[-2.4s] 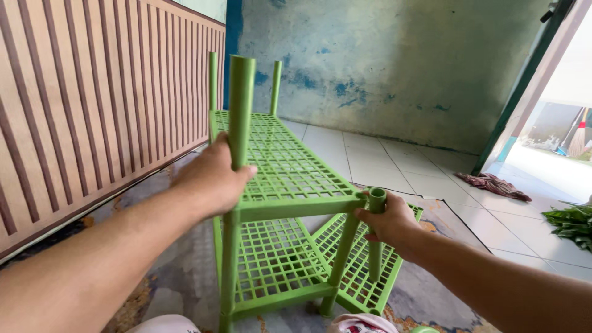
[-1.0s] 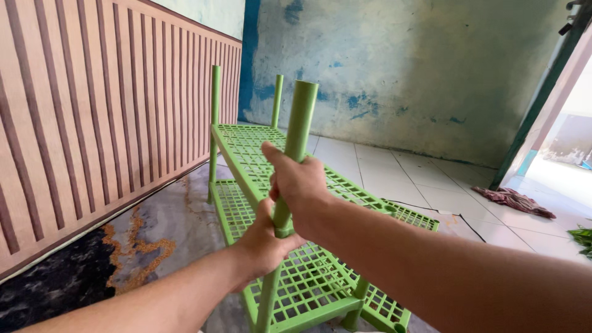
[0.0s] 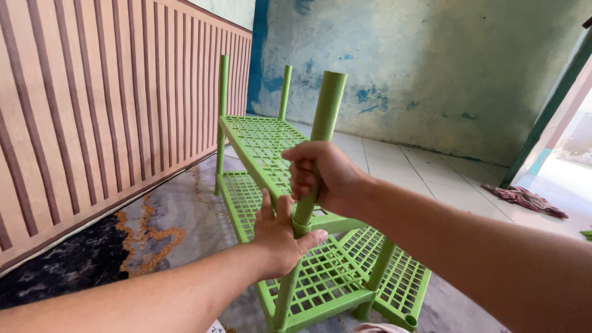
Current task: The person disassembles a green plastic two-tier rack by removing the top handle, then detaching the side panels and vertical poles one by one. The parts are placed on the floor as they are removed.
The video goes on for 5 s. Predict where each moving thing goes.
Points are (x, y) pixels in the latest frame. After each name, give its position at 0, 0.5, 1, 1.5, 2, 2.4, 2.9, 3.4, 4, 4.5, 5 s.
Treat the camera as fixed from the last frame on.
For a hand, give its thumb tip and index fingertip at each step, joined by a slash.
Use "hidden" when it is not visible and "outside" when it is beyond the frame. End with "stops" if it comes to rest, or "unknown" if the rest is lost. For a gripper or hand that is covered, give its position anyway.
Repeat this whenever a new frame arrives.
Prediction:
green plastic two-tier rack: (291, 217) (295, 220) (294, 216) (289, 216) (298, 206) (310, 204) (310, 204) (310, 204) (302, 196) (306, 202) (293, 196)
green plastic pole: (318, 150) (321, 151) (315, 148) (315, 144) (349, 102) (360, 151) (358, 130) (367, 140) (444, 325) hidden hidden
left hand: (323, 235)/(292, 198) (323, 236)/(294, 200) (322, 237)/(293, 198) (320, 236)/(294, 194) (320, 235)/(293, 193) (311, 188)/(314, 196) (347, 146)/(352, 163) (344, 179)/(346, 181) (284, 193)/(282, 195) (290, 197)/(282, 200) (243, 155)/(233, 164)
right hand: (284, 151)/(309, 162) (289, 140)/(306, 163) (287, 145)/(301, 165) (289, 139)/(294, 162) (320, 94)/(338, 111) (348, 132)/(347, 156) (372, 97)/(345, 139) (364, 146)/(355, 153) (433, 261)/(442, 270) (328, 205)/(319, 214) (412, 197)/(408, 208)

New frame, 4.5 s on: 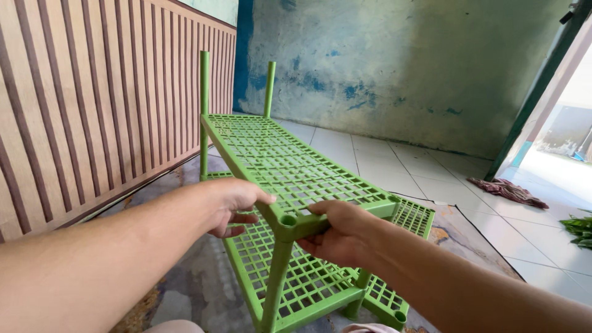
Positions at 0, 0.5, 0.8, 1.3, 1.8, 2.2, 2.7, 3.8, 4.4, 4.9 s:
green plastic two-tier rack: (291, 203) (279, 197) (280, 191) (269, 186) (280, 191) (286, 197) (257, 194) (265, 207) (262, 205) (263, 203)
green plastic pole: (204, 82) (204, 82) (204, 82) (142, 98) (160, 117) (202, 128) (323, 150) (358, 150) stops
left hand: (274, 199)/(266, 202) (224, 156)/(215, 165) (159, 114)/(148, 128) (159, 71)/(142, 81) (179, 99)/(169, 100) (237, 112)/(228, 117) (332, 147)/(325, 142) (307, 203)/(270, 184) (321, 208)/(295, 185) (321, 206)/(297, 185)
right hand: (313, 206)/(305, 216) (398, 194)/(394, 206) (402, 171)/(410, 167) (315, 238)/(324, 179) (345, 205)/(352, 164) (276, 168)/(287, 174) (315, 182)/(316, 188) (329, 147)/(343, 162) (325, 151)/(337, 166) (324, 152)/(348, 166)

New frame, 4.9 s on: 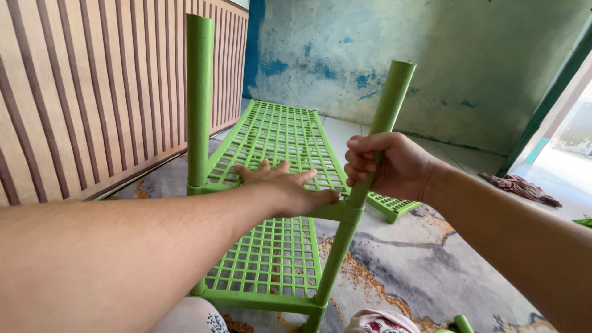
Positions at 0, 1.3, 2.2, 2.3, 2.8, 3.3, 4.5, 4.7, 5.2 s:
green plastic pole: (379, 134) (381, 128) (382, 128) (382, 132) (406, 134) (386, 173) hidden hidden hidden
left hand: (341, 193)/(314, 172) (340, 193)/(315, 170) (344, 192)/(316, 171) (342, 194)/(315, 171) (340, 194)/(314, 171) (336, 192)/(313, 171) (218, 158)/(219, 174) (221, 159)/(224, 171) (305, 192)/(282, 190)
right hand: (346, 138)/(370, 153) (341, 145)/(365, 159) (353, 146)/(357, 163) (354, 142)/(359, 165) (379, 125)/(381, 148) (384, 159)/(356, 172) (343, 197)/(340, 207) (359, 198)/(361, 196) (391, 174)/(387, 172)

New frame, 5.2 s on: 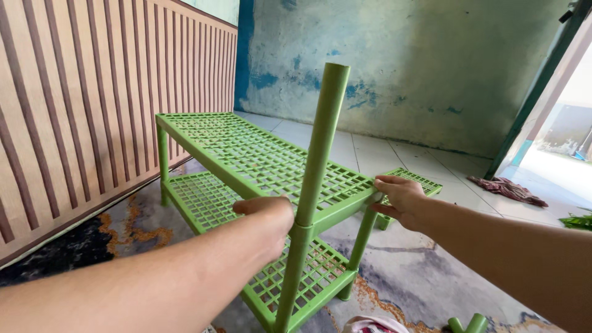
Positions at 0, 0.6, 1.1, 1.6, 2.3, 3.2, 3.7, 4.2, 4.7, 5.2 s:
green plastic pole: (320, 145) (320, 143) (329, 148) (323, 147) (330, 144) (353, 145) (351, 167) (444, 260) (364, 308) (364, 308)
left hand: (293, 202)/(272, 201) (296, 185)/(256, 166) (308, 193)/(258, 171) (309, 194)/(255, 172) (305, 190)/(257, 169) (307, 188)/(257, 170) (307, 186)/(256, 165) (306, 186)/(249, 162) (323, 251)/(306, 228) (313, 261)/(305, 249)
right hand: (377, 183)/(373, 182) (297, 153)/(298, 177) (300, 154)/(308, 176) (285, 169)/(313, 176) (298, 151)/(309, 169) (357, 148)/(348, 159) (351, 161)/(335, 172) (434, 266)/(436, 273) (337, 205)/(330, 229) (334, 193)/(333, 215)

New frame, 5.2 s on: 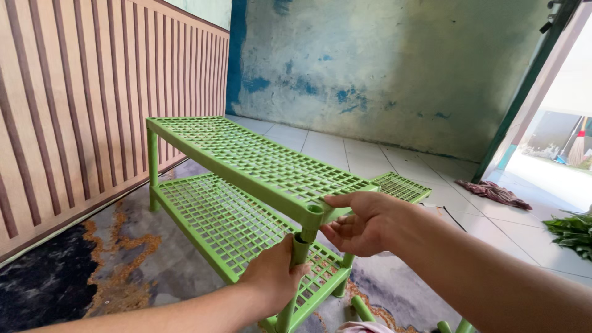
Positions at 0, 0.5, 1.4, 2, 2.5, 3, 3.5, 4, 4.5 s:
green plastic two-tier rack: (254, 199) (253, 197) (232, 198) (233, 201) (235, 198) (241, 198) (238, 190) (249, 186) (294, 207)
left hand: (307, 267)/(299, 254) (300, 274)/(290, 253) (159, 224)/(148, 210) (294, 243)/(284, 229) (296, 256)/(278, 227) (204, 270)/(207, 273) (178, 148)/(174, 166) (194, 134)/(192, 149) (301, 179)/(302, 193)
right hand: (327, 197)/(327, 219) (380, 168)/(390, 191) (296, 201)/(298, 212) (285, 193)/(288, 208) (305, 118)/(302, 143) (311, 165)/(303, 189) (321, 174)/(304, 183) (310, 243)/(312, 237) (390, 225)/(385, 228)

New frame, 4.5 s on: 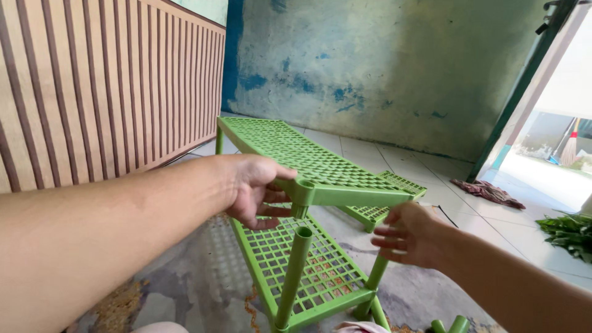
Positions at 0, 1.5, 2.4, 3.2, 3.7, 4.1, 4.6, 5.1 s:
green plastic two-tier rack: (291, 203) (262, 186) (245, 196) (237, 192) (226, 186) (231, 201) (245, 200) (280, 209)
left hand: (299, 176)/(300, 190) (246, 152)/(252, 163) (153, 154)/(169, 170) (83, 167)/(87, 184) (119, 176)/(120, 186) (293, 231)/(258, 212) (304, 257)/(287, 248) (228, 219)/(220, 209)
right hand: (388, 222)/(383, 226) (366, 183)/(363, 202) (356, 192)/(359, 214) (311, 149)/(304, 159) (238, 159)/(236, 164) (277, 177)/(270, 186) (286, 179)/(284, 187) (340, 190)/(345, 200)

